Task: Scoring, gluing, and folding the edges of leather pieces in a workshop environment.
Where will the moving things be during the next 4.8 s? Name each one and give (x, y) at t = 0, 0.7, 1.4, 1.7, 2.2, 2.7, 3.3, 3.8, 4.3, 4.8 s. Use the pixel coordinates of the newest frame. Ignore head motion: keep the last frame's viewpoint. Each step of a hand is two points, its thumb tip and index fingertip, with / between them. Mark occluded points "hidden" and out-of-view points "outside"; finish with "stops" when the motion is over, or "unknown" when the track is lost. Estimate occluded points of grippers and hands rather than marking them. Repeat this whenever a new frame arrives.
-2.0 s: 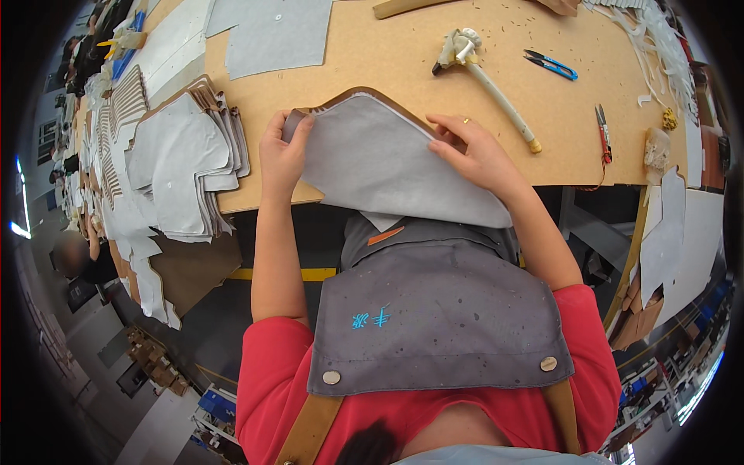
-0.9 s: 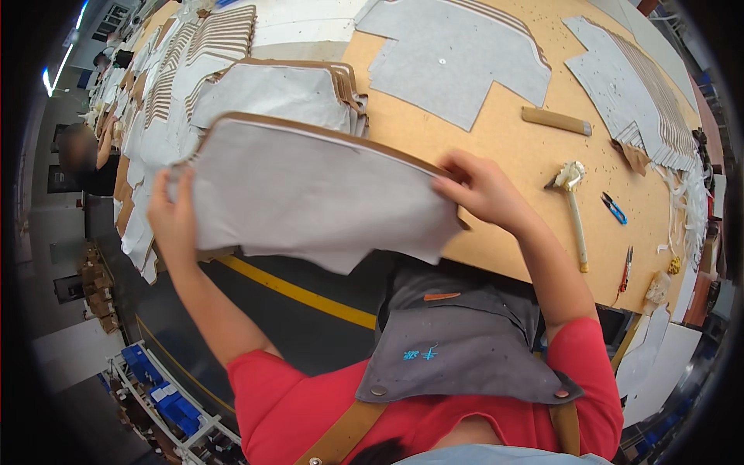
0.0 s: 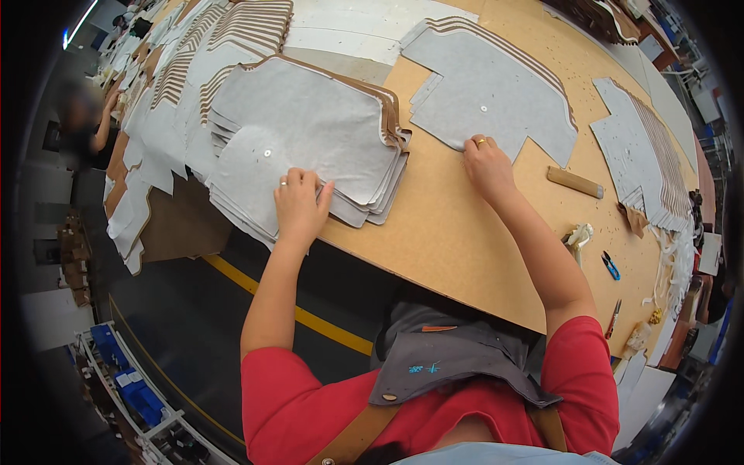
grey-backed leather piece with folded brown edge: (302, 134) (316, 152) stops
grey-backed leather piece with white tape and brown edge: (488, 93) (535, 66) (527, 269) (497, 257) (488, 265) (491, 280) (501, 304) (504, 309) (508, 307) (509, 302)
hammer with tape-wrapped head: (577, 246) (577, 246) (577, 246) (573, 248) (591, 259) stops
left hand: (330, 186)/(316, 185) (472, 147)/(464, 123) (505, 302)/(510, 297) (521, 253)/(527, 244) (512, 268)/(519, 254) (529, 262)/(534, 247) (544, 268)/(550, 267) (545, 271)/(549, 273) (542, 272)/(549, 277) (536, 269)/(546, 263)
right hand: (469, 158)/(470, 151) (579, 85)/(567, 82) (448, 300)/(446, 285) (565, 270)/(571, 256) (560, 279)/(568, 270) (533, 287)/(547, 282) (550, 283)/(557, 271) (553, 283)/(554, 277) (551, 293)/(552, 288) (544, 286)/(554, 270)

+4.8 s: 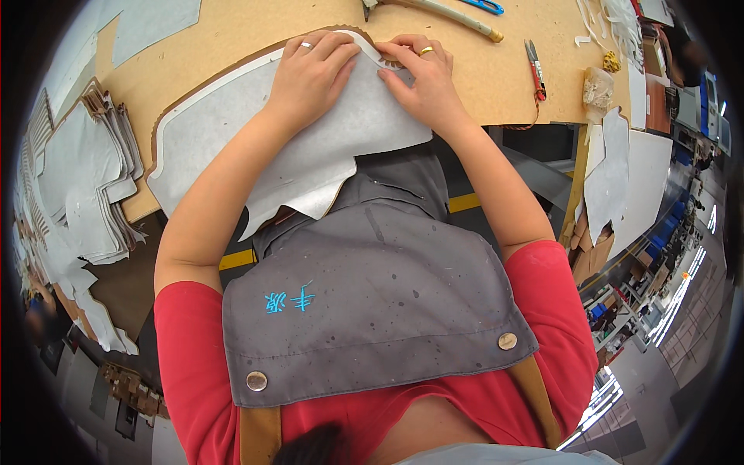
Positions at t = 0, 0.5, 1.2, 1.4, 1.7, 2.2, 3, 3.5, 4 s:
grey-backed leather piece with white tape and brown edge: (296, 134) (294, 138) (262, 140) (260, 141) (273, 134) (268, 139) (262, 140) (267, 137) (278, 112)
blue thread snips: (484, 5) (484, 5) (484, 5) (484, 5) (484, 5) (484, 5) (484, 5) (484, 5) outside
left hand: (349, 63)/(356, 48) (348, 66)/(356, 50) (165, 140)/(147, 138) (180, 135)/(165, 131) (204, 95)/(197, 85) (204, 98)/(203, 83) (188, 106)/(182, 90) (188, 104)/(184, 91) (169, 103)/(160, 101)
right hand: (382, 74)/(379, 48) (392, 65)/(391, 49) (252, 65)/(243, 41) (280, 58)/(274, 51) (249, 60)/(241, 49) (228, 75)/(219, 71) (209, 99)/(202, 94) (222, 102)/(213, 93) outside

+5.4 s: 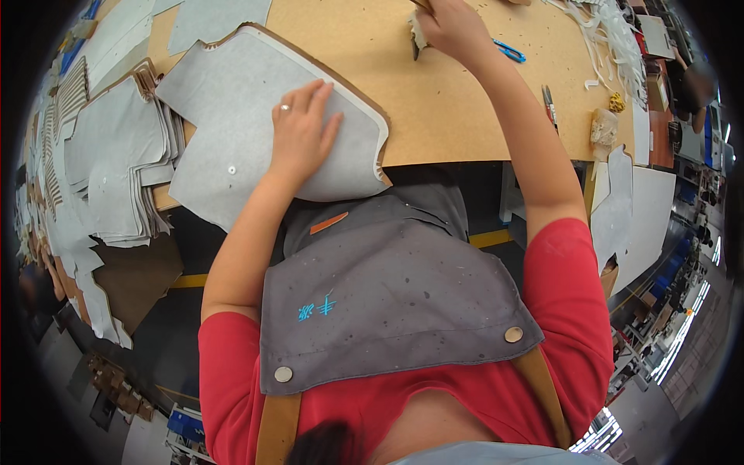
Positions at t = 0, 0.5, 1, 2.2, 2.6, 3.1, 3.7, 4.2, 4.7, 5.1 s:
flat tan folding stick with grey end: (423, 6) (415, 75) (254, 10) (484, 59) (431, 159) (432, 174) (442, 149) (445, 118) (437, 84) (419, 79)
left hand: (336, 118)/(333, 87) (326, 82)/(323, 79) (262, 112)/(259, 104) (403, 68)/(402, 55) (353, 154)/(363, 133) (361, 144)/(374, 119) (363, 147)/(378, 124) stops
right hand: (423, 7)/(423, 1) (414, 89)/(415, 80) (274, 26)/(277, 26) (478, 72)/(481, 59) (417, 168)/(418, 143) (401, 171)/(407, 147) (408, 152)/(408, 130) (417, 134)/(408, 114) (415, 109)/(394, 94) (412, 105)/(391, 90)

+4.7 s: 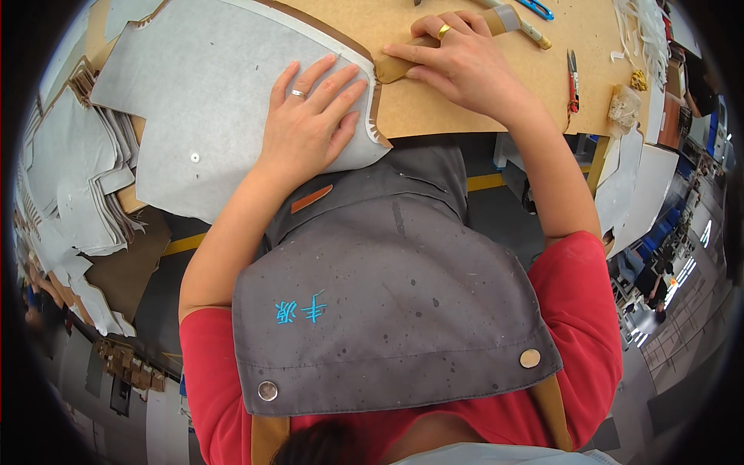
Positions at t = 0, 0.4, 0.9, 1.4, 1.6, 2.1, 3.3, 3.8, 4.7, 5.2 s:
grey-backed leather piece with white tape and brown edge: (230, 102) (230, 107) (229, 104) (252, 116) (252, 113) hidden (248, 112) (240, 108) (277, 149) (276, 144)
flat tan folding stick with grey end: (448, 42) (424, 33) (377, 23) (454, 55) (452, 52) (424, 24) outside outside (418, 49) (401, 12)
right hand: (415, 66)/(387, 48) (410, 62)/(384, 42) (382, 41)/(355, 22) (421, 79)/(399, 61) (418, 81)/(397, 63) (389, 53)/(360, 36) outside outside (379, 72)/(362, 49) (367, 40)/(346, 21)

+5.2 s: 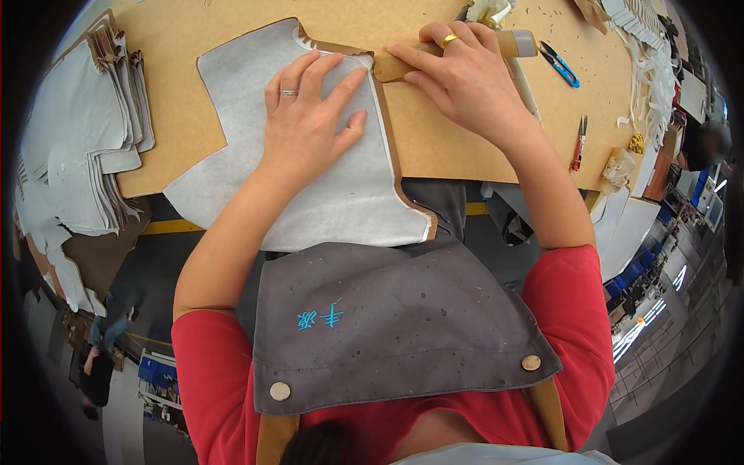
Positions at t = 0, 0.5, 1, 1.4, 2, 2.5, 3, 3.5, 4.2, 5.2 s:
flat tan folding stick with grey end: (455, 53) (430, 22) (417, 15) (386, 13) (360, 8) outside outside outside (440, 15) outside
right hand: (415, 71)/(400, 48) (412, 55)/(388, 34) (410, 52)/(382, 34) (401, 44)/(373, 32) (382, 34)/(351, 31) (362, 37)/(336, 29) (382, 43)/(364, 24) (388, 35)/(360, 11) (387, 51)/(364, 26) outside

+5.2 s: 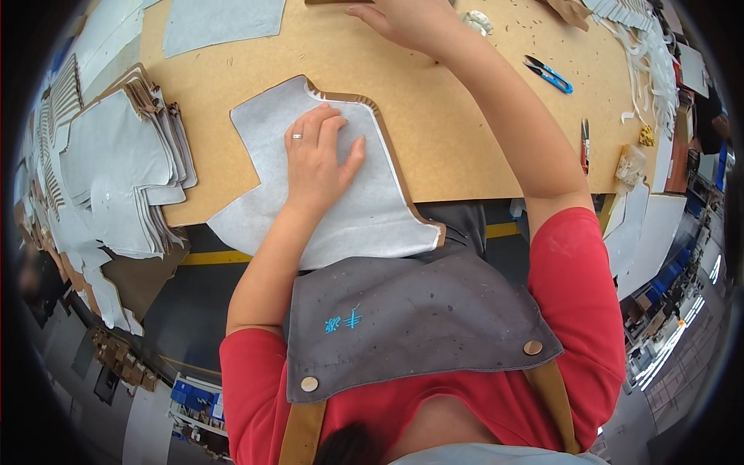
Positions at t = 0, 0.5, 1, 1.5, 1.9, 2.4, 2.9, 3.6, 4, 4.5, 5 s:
grey-backed leather piece with white tape and brown edge: (325, 186) (330, 196) (334, 187) (324, 182) (317, 69) (355, 83) (374, 119) (377, 126) (379, 129) stops
blue thread snips: (549, 74) (539, 72) (454, 105) (407, 164) (460, 31) (498, 49) (472, 183) (456, 203) (455, 200) (469, 198) (456, 204)
flat tan folding stick with grey end: (337, 2) (425, 45) (425, 45) hidden hidden hidden hidden hidden hidden hidden hidden
left hand: (355, 141)/(343, 120) (309, 99)/(301, 74) (349, 99)/(346, 83) (271, 151)/(249, 132) (350, 200)/(372, 193) (340, 146)/(363, 131) (390, 162)/(421, 166) (404, 176)/(426, 183) (409, 179)/(432, 184) (414, 180)/(436, 179) (416, 182)/(437, 185)
right hand: (357, 3)/outside (536, 70)/(538, 57) (460, 93)/(458, 76) (379, 176)/(383, 166) (419, 24)/(424, 31) (463, 35)/(462, 44) (457, 180)/(463, 164) (444, 200)/(453, 187) (444, 197)/(451, 186) (454, 196)/(459, 187) (445, 201)/(454, 191)

